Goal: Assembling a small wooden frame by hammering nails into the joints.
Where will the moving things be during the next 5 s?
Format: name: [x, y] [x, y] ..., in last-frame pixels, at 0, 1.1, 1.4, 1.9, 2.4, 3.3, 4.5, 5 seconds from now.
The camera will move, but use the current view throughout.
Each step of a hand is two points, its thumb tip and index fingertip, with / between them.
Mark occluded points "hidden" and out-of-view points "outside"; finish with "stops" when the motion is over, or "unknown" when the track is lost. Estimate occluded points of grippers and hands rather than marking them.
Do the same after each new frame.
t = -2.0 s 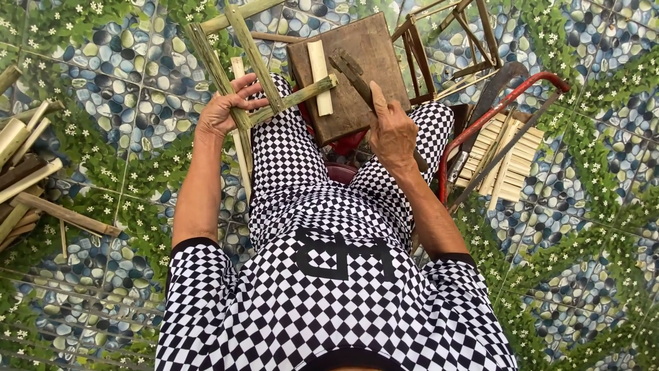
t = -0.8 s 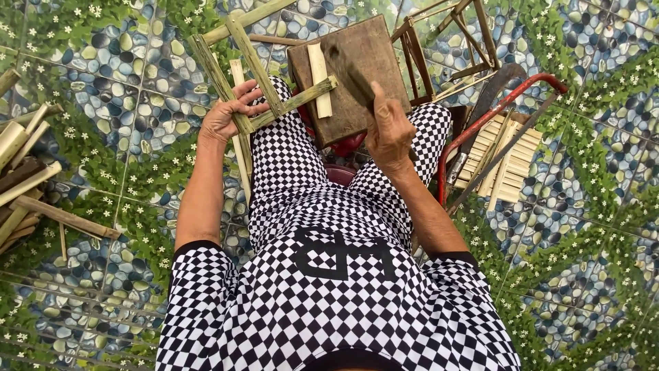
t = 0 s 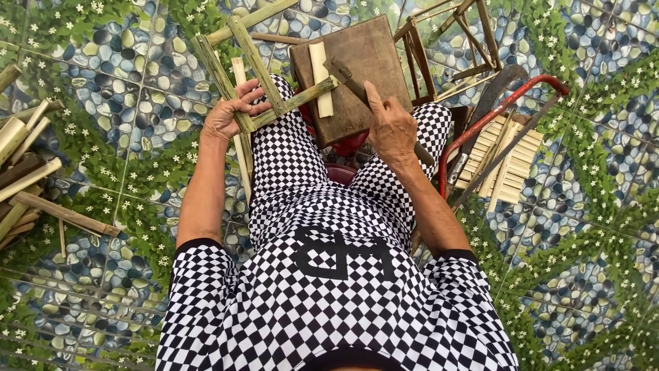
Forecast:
bamboo frame with two crossbars: [257, 68] [255, 78] [266, 86] [303, 103] [315, 116] [354, 124] [360, 128] [344, 140]
claw hammer with wooden handle: [375, 106] [388, 137] [375, 142] hidden hidden hidden [370, 138] [368, 136]
left hand: [248, 110]/[255, 83] [242, 119]/[248, 90] [254, 131]/[262, 97] [284, 145]/[296, 115] [272, 148]/[261, 125] [318, 134]/[327, 129] [273, 81]/[293, 101] [266, 77]/[287, 97]
right hand: [376, 109]/[369, 82] [375, 141]/[382, 133] [363, 146]/[373, 143] [348, 101]/[341, 86] [342, 109]/[338, 97] [332, 120]/[338, 88] [373, 165]/[381, 152] [366, 173]/[372, 166]

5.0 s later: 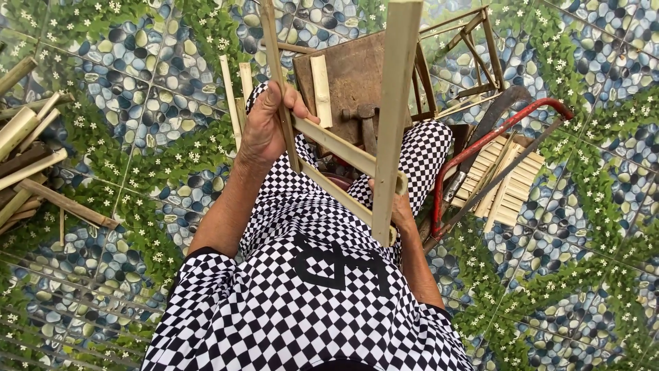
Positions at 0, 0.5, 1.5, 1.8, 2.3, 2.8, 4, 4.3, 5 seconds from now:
bamboo frame with two crossbars: [345, 149] [327, 159] [354, 154] [356, 153] [369, 160] [375, 158] [394, 158] [390, 158] [388, 159]
claw hammer with wooden handle: [371, 146] [393, 154] [477, 149] [545, 187] [499, 131] [498, 121] [523, 154] [516, 152] [500, 135]
left hand: [271, 82]/[291, 104] [272, 88]/[289, 111] [284, 108]/[298, 125] [306, 124]/[322, 134] [343, 142]/[350, 147] [359, 146]/[360, 148] [376, 152]/[380, 156] [371, 147]/[376, 153] [372, 147]/[373, 153]
right hand: [367, 183]/[373, 176] [420, 171]/[402, 158] [461, 133]/[456, 145] [651, 213]/[598, 193] [521, 152]/[483, 142] [484, 128]/[470, 119] [525, 120]/[501, 141] [510, 122]/[484, 135] [442, 125]/[448, 130]

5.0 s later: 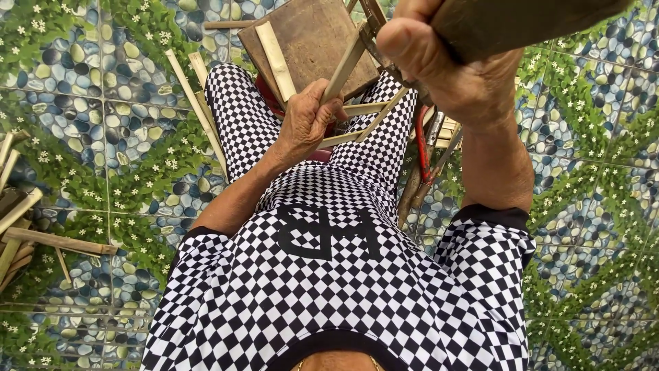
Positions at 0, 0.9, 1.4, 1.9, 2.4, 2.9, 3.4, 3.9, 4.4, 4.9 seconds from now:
bamboo frame with two crossbars: [357, 107] [351, 100] [357, 108] [351, 79] [358, 87] [362, 103] [358, 96] [358, 101] [353, 101] [346, 101]
claw hammer with wooden handle: [453, 36] [361, 156] [362, 155] [432, 169] [500, 147] [484, 162] [396, 171] [384, 166] [485, 168] [424, 110]
left hand: [337, 98]/[341, 104] [336, 97]/[333, 102] [349, 108]/[340, 116] [333, 88]/[332, 89] [338, 97]/[336, 94] [347, 108]/[346, 104] [348, 106]/[336, 105] [347, 106]/[336, 106] [322, 103]/[327, 112] [331, 116]/[337, 105]
right hand: [391, 41]/[400, 48] [311, 163]/[340, 164] [302, 171]/[326, 178] [397, 178]/[397, 189] [491, 156]/[481, 158] [445, 159]/[443, 168] [344, 198]/[372, 187] [332, 195]/[360, 189] [478, 179]/[467, 184] [389, 99]/[387, 68]

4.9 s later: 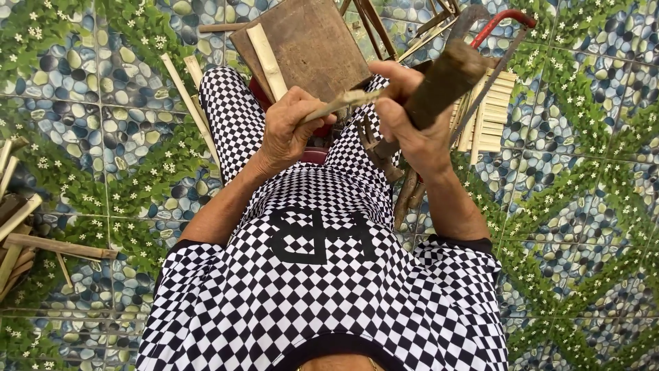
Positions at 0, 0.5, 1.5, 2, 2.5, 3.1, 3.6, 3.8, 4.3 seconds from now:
bamboo frame with two crossbars: [340, 104] [251, 54] [255, 55] [321, 116] [331, 109] [329, 107] [314, 131] [309, 121] [302, 118]
claw hammer with wooden handle: [417, 111] [417, 130] [407, 132] [391, 108] [418, 122] [447, 177] [475, 125] [466, 100] [410, 98]
left hand: [325, 119]/[331, 108] [305, 109]/[303, 90] [287, 103]/[299, 100] [312, 125]/[315, 114] [324, 119]/[328, 89] [328, 103]/[333, 72] [308, 61]/[317, 31] [303, 45]/[307, 9] [308, 52]/[319, 13]
right hand: [382, 101]/[378, 70] [379, 132]/[364, 104] [369, 133]/[357, 109] [351, 98]/[344, 87] [389, 113]/[381, 93] [456, 212]/[435, 183] [482, 129]/[464, 128] [454, 110]/[442, 100] [356, 110]/[373, 97]

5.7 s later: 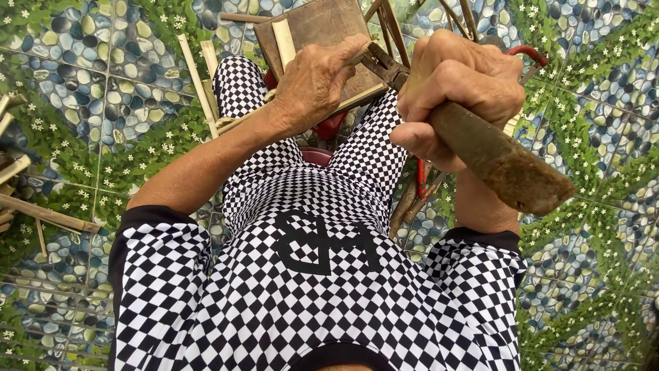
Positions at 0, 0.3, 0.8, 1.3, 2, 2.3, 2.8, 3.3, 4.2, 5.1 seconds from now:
bamboo frame with two crossbars: [304, 103] [301, 95] [312, 110] [310, 101] [310, 101] [309, 101] [307, 97] [302, 91] [301, 79] [310, 88]
claw hammer with wooden handle: [448, 118] [472, 106] [440, 140] [441, 148] [443, 145] [442, 141] [463, 136] [476, 143] [456, 164] [512, 173]
left hand: [347, 66]/[365, 40] [349, 67]/[368, 37] [353, 69]/[374, 50] [357, 71]/[373, 48] [354, 72]/[373, 48] [356, 70]/[375, 46] [352, 67]/[371, 41] [352, 73]/[371, 47] [337, 63]/[347, 41] [352, 89]/[359, 64]
right hand: [395, 136]/[410, 121] [416, 119]/[429, 110] [399, 156]/[410, 139] [403, 169]/[413, 152] [408, 163]/[415, 145] [409, 159]/[413, 143] [439, 170]/[433, 136] [452, 182]/[441, 149] [434, 204]/[425, 177] [553, 233]/[518, 206]

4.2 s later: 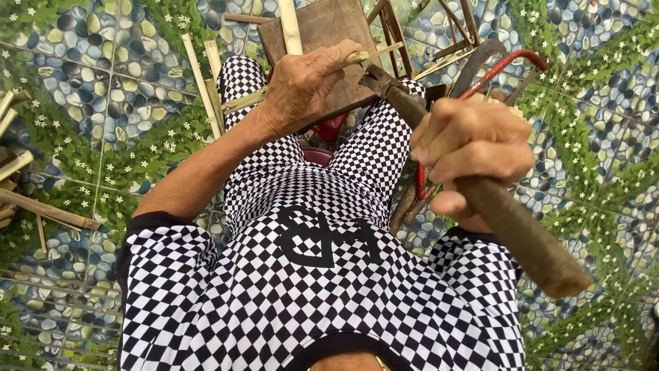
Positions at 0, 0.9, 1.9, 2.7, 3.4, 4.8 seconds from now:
bamboo frame with two crossbars: [307, 78] [315, 88] [307, 93] [305, 98] [298, 101] [302, 59]
claw hammer with wooden handle: [458, 165] [513, 175] [522, 131] [524, 130] [495, 115] [523, 153]
left hand: [342, 64]/[354, 43] [357, 90]/[365, 66] [348, 98]/[357, 72] [345, 97]/[335, 99] [353, 100]/[335, 102] [338, 105]/[337, 104]
right hand: [435, 203]/[428, 178] [551, 234]/[518, 208] [576, 161]/[529, 156] [594, 155]/[539, 154] [548, 144]/[500, 138] [650, 222]/[581, 192]

